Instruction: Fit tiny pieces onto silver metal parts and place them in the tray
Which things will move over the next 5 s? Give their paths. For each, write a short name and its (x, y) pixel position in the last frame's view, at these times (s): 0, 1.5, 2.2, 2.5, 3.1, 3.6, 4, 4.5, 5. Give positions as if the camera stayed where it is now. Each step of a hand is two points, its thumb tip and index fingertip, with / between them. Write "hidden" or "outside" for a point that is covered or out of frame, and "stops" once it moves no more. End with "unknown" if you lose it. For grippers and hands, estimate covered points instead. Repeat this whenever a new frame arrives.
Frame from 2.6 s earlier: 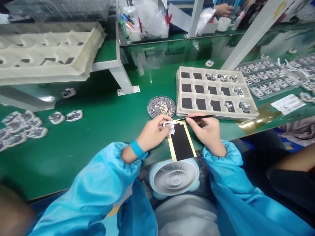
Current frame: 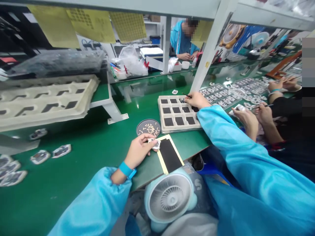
black tweezers: (188, 97) (171, 136) (169, 134) (171, 134) (170, 138) (167, 142) (165, 141) (166, 143) (163, 140)
left hand: (159, 141)/(156, 138) (153, 142)/(157, 133) (158, 144)/(158, 133) (159, 144)/(158, 134) (159, 146)/(159, 145) (156, 147)/(160, 142) (156, 146)/(160, 142) (157, 146)/(160, 143) (155, 143)/(157, 141)
right hand: (185, 100)/(187, 100) (161, 144)/(164, 147) (161, 140)/(164, 144) (159, 141)/(164, 137) (160, 144)/(164, 143) (163, 146)/(160, 145) (163, 145)/(159, 143) (162, 146)/(159, 143) (159, 143)/(158, 141)

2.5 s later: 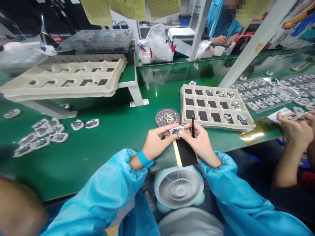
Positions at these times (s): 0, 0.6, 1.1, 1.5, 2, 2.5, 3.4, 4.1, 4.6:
black tweezers: (193, 128) (191, 131) (187, 135) (186, 134) (186, 136) (183, 132) (200, 144) (197, 139) hidden
left hand: (178, 136)/(179, 124) (178, 137)/(178, 136) (174, 138)/(179, 134) (174, 137)/(178, 133) (175, 137)/(178, 134) (173, 133)/(176, 132) (114, 102)/(109, 97) (122, 105)/(117, 102) (113, 98)/(108, 98)
right hand: (179, 133)/(183, 129) (179, 135)/(183, 135) (182, 138)/(179, 136) (182, 137)/(179, 134) (181, 138)/(179, 135) (179, 134)/(178, 132) (195, 143)/(194, 141) (192, 142)/(191, 138) unknown

